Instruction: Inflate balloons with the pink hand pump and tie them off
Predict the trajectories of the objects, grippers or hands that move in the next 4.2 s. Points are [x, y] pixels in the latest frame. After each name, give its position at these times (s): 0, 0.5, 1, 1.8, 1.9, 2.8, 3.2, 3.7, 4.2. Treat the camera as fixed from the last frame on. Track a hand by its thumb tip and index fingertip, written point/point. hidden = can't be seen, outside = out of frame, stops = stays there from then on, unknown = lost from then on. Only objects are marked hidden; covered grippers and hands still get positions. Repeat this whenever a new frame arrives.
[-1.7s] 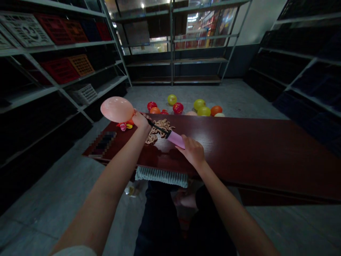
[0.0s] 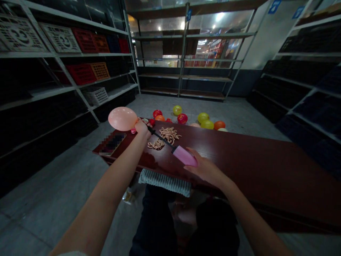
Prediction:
peach balloon: [123, 119] [152, 119] [141, 110] [141, 113] [141, 113] [123, 111] [142, 113] [137, 113] [120, 112]
pink hand pump: [181, 154] [186, 159] [183, 157] [184, 156] [183, 155] [187, 160] [187, 157] [180, 149] [189, 160]
left hand: [141, 116]/[143, 121] [167, 120]/[166, 126] [159, 115]/[159, 120] [159, 114]/[161, 123] [161, 114]/[163, 123] [144, 110]/[146, 116] [162, 116]/[164, 124] [156, 115]/[159, 121] [140, 110]/[144, 117]
right hand: [185, 166]/[186, 149] [190, 153]/[178, 157] [183, 157]/[183, 146] [187, 151]/[178, 145] [185, 151]/[179, 143] [191, 160]/[187, 148] [191, 153]/[185, 144] [181, 159]/[180, 140] [192, 161]/[188, 149]

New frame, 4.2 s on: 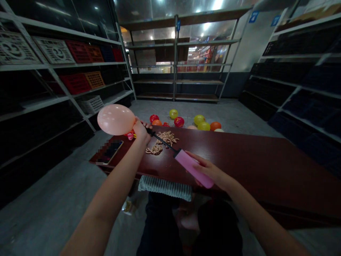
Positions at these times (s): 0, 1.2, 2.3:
peach balloon: [116, 119] [110, 117] [127, 123]
pink hand pump: [188, 163] [185, 151] [185, 152]
left hand: [136, 116]/[141, 122] [133, 114]/[139, 120] [148, 123]/[152, 128]
right hand: [191, 164]/[186, 152] [191, 163]/[188, 145] [194, 161]/[190, 152]

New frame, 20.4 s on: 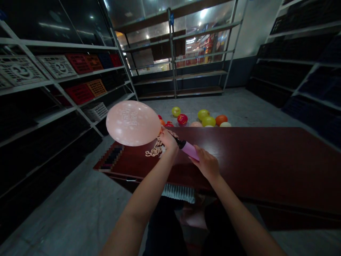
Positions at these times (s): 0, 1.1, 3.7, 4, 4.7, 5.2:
peach balloon: [134, 123] hidden [107, 129] [104, 135] [136, 127] [116, 131]
pink hand pump: [189, 150] [186, 151] [182, 152] [181, 154] [190, 148] [183, 152]
right hand: [191, 155]/[194, 146] [189, 157]/[191, 148] [185, 159]/[188, 148] [185, 159]/[186, 149] [190, 154]/[194, 145] [186, 159]/[189, 148]

